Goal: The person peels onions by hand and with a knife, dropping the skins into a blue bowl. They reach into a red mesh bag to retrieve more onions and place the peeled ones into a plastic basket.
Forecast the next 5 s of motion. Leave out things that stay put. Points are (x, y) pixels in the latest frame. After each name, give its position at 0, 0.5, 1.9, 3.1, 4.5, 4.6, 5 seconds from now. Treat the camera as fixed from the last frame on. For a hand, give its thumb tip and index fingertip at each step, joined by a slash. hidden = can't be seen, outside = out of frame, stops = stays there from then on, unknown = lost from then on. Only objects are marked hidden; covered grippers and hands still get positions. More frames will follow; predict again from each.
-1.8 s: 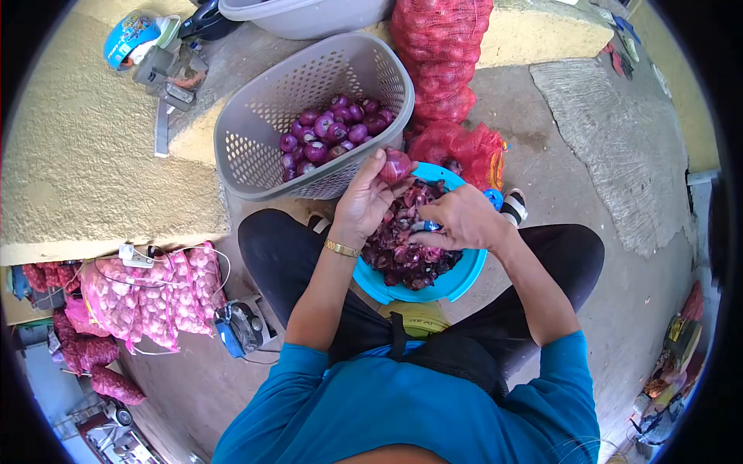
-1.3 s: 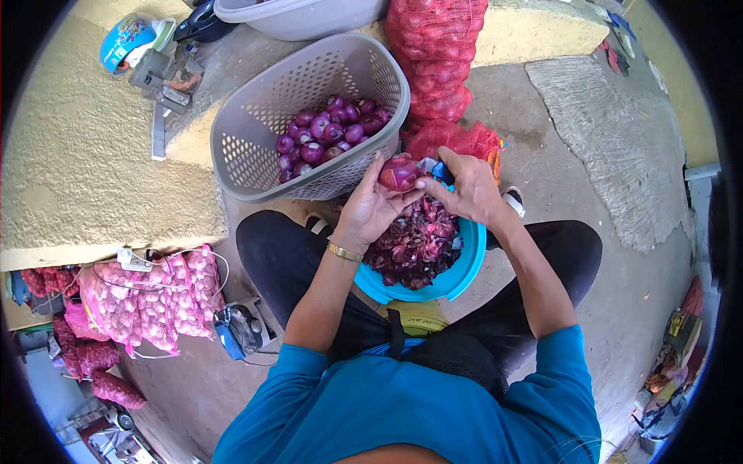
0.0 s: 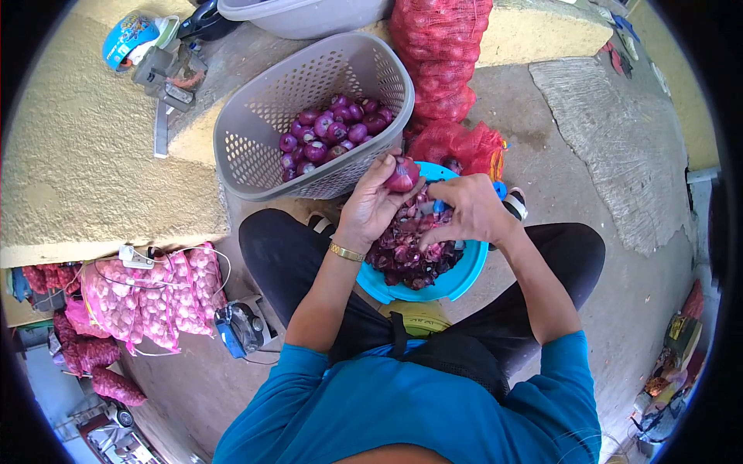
red onion: (453, 166) (453, 166) (453, 166) (460, 161) (406, 169) (394, 166) (396, 159)
blue utility knife: (440, 206) (431, 168) (438, 220) (480, 188) (464, 152) (455, 150) (430, 153)
left hand: (380, 154)/(400, 152) (383, 157)/(402, 153) (376, 153)/(392, 153) (469, 149)/(468, 147) (393, 167)/(407, 145) (374, 156)/(399, 145) (365, 146)/(410, 143)
right hand: (424, 243)/(432, 208) (433, 169)/(444, 179) (425, 240)/(438, 216) (469, 182)/(466, 183) (456, 144)/(452, 161) (450, 143)/(452, 164) (407, 168)/(423, 164)

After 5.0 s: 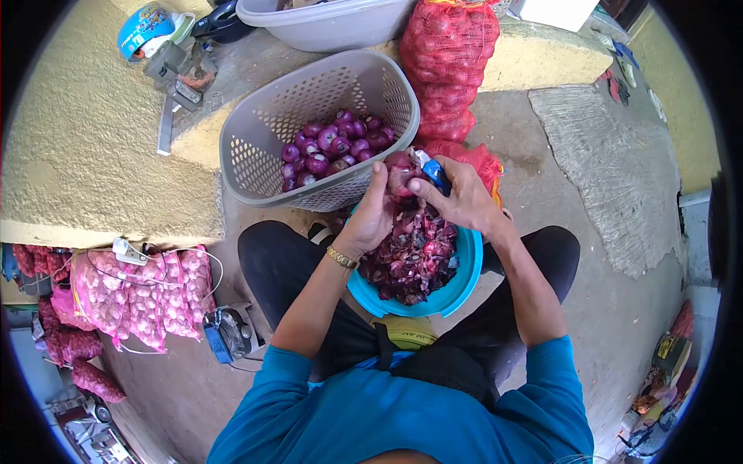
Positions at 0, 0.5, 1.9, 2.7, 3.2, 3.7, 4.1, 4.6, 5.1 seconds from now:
red onion: (402, 175) (410, 177) (425, 199) (427, 204) (422, 195) (424, 242) (406, 244) (388, 217) (405, 216)
blue utility knife: (434, 172) (444, 193) (464, 195) (493, 188) (506, 192) (457, 202) (510, 183) (449, 218) (451, 200)
left hand: (375, 161)/(416, 162) (415, 181)/(411, 161) (430, 204)/(421, 181) (423, 213)/(433, 188) (405, 181)/(417, 173) (414, 202)/(433, 199) (408, 201)/(423, 201) (364, 176)/(390, 186) (387, 178)/(414, 192)
right hand: (412, 185)/(427, 182) (445, 207)/(452, 198) (444, 194)/(444, 193) (473, 180)/(464, 186) (490, 181)/(480, 187) (444, 194)/(442, 191) (494, 164)/(486, 169) (433, 226)/(447, 210) (419, 205)/(423, 208)

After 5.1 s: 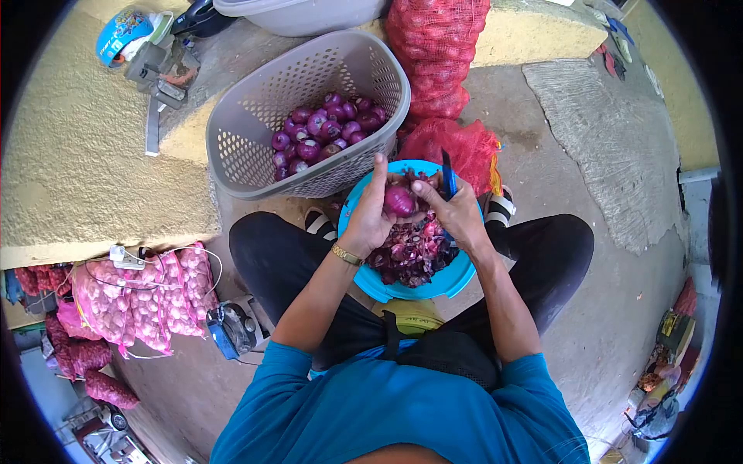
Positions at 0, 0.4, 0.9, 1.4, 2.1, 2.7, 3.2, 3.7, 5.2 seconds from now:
red onion: (401, 200) (417, 184) (392, 175) (386, 168) (388, 163) (398, 160) (392, 163) stops
blue utility knife: (448, 180) (463, 166) (466, 183) (444, 202) (419, 183) (420, 179) (412, 185) (420, 186) (421, 183)
left hand: (379, 160)/(409, 174) (417, 174)/(426, 169) (373, 154)/(403, 170) (357, 144)/(392, 150) (360, 144)/(400, 150) (379, 154)/(396, 136) (371, 161)/(391, 150) (376, 151)/(396, 154) (373, 155)/(400, 151)
right hand: (415, 187)/(419, 190) (436, 169)/(435, 175) (447, 176)/(456, 191) (425, 210)/(441, 192) (421, 192)/(429, 180) (421, 184)/(426, 151) (409, 189)/(415, 149) (413, 191)/(417, 149) (418, 185)/(417, 146)

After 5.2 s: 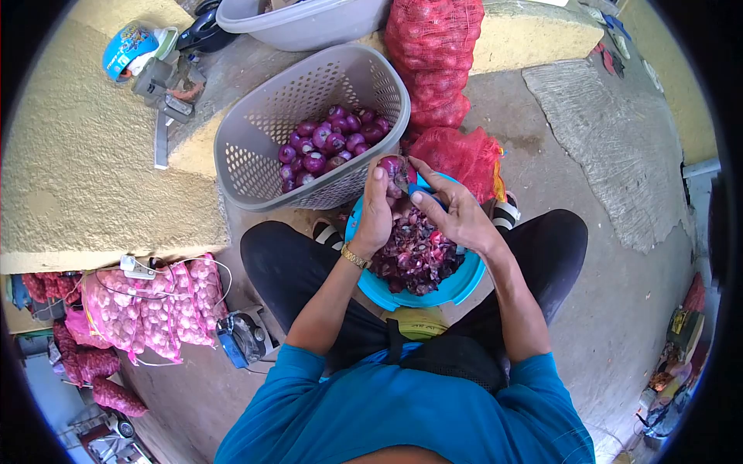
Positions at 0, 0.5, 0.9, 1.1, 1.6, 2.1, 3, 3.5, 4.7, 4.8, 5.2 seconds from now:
red onion: (396, 175) (400, 183) (404, 176) (407, 185) (408, 185) (400, 180) (396, 178) (401, 189) (393, 181) (396, 179) (399, 175)
blue utility knife: (420, 191) (428, 197) (434, 192) (437, 198) (439, 195) (430, 193) (432, 194) (433, 202) (453, 173) (452, 163) (442, 164)
left hand: (374, 167)/(400, 161) (381, 162)/(403, 178) (414, 186)/(403, 160) (413, 194)/(411, 171) (416, 198)/(418, 164) (386, 173)/(398, 162) (387, 171)/(404, 168) (390, 169)/(410, 181) (405, 196)/(398, 163) (406, 197)/(395, 157) (413, 196)/(397, 151)
right hand: (417, 194)/(415, 156) (421, 204)/(415, 171) (429, 197)/(425, 169) (433, 205)/(429, 172) (432, 208)/(422, 177) (425, 202)/(421, 165) (426, 202)/(419, 167) (427, 209)/(414, 176) (443, 179)/(444, 176) (446, 172)/(444, 176) (420, 176)/(419, 163)

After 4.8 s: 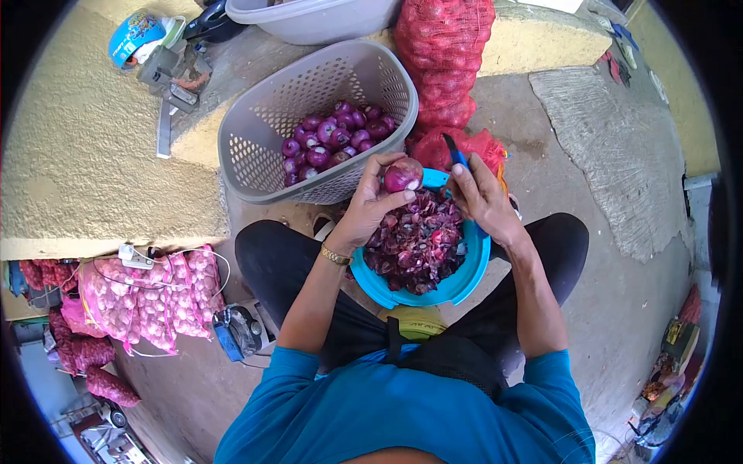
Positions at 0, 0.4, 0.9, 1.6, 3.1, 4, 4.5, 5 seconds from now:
blue utility knife: (460, 162) (450, 164) (445, 164) (446, 176) (451, 186) (451, 181) (453, 185) (473, 177)
left hand: (412, 195)/(403, 155) (420, 194)/(405, 148) (418, 187)/(393, 137) (415, 202)/(406, 139) (422, 205)/(416, 146) (420, 211)/(415, 142) (423, 211)/(420, 147) (421, 204)/(413, 143)
right hand: (453, 172)/(451, 176) (427, 174)/(427, 161) (427, 169)/(422, 160) (430, 181)/(451, 181) (432, 193)/(453, 194) (433, 186)/(457, 186) (434, 190)/(452, 191) (437, 187)/(439, 165)

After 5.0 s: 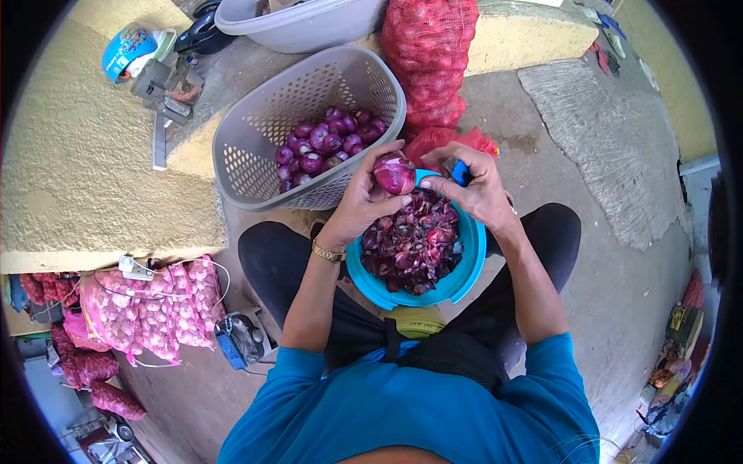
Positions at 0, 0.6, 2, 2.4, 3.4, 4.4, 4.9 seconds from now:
red onion: (394, 174) (399, 172) (391, 171) (395, 181) (404, 195) (373, 177) (392, 182)
blue utility knife: (460, 173) (447, 174) (445, 174) (442, 176) (446, 184) (441, 204) (432, 184)
left hand: (411, 202)/(400, 143) (408, 188)/(404, 146) (415, 200)/(393, 149) (391, 172)/(395, 159) (396, 173)/(402, 173) (361, 161)/(367, 158) (379, 162)/(399, 163)
right hand: (425, 184)/(426, 164) (414, 178)/(419, 175) (410, 186)/(417, 177) (409, 190)/(416, 186) (415, 192)/(419, 181) (418, 219)/(427, 206) (402, 195)/(398, 171)

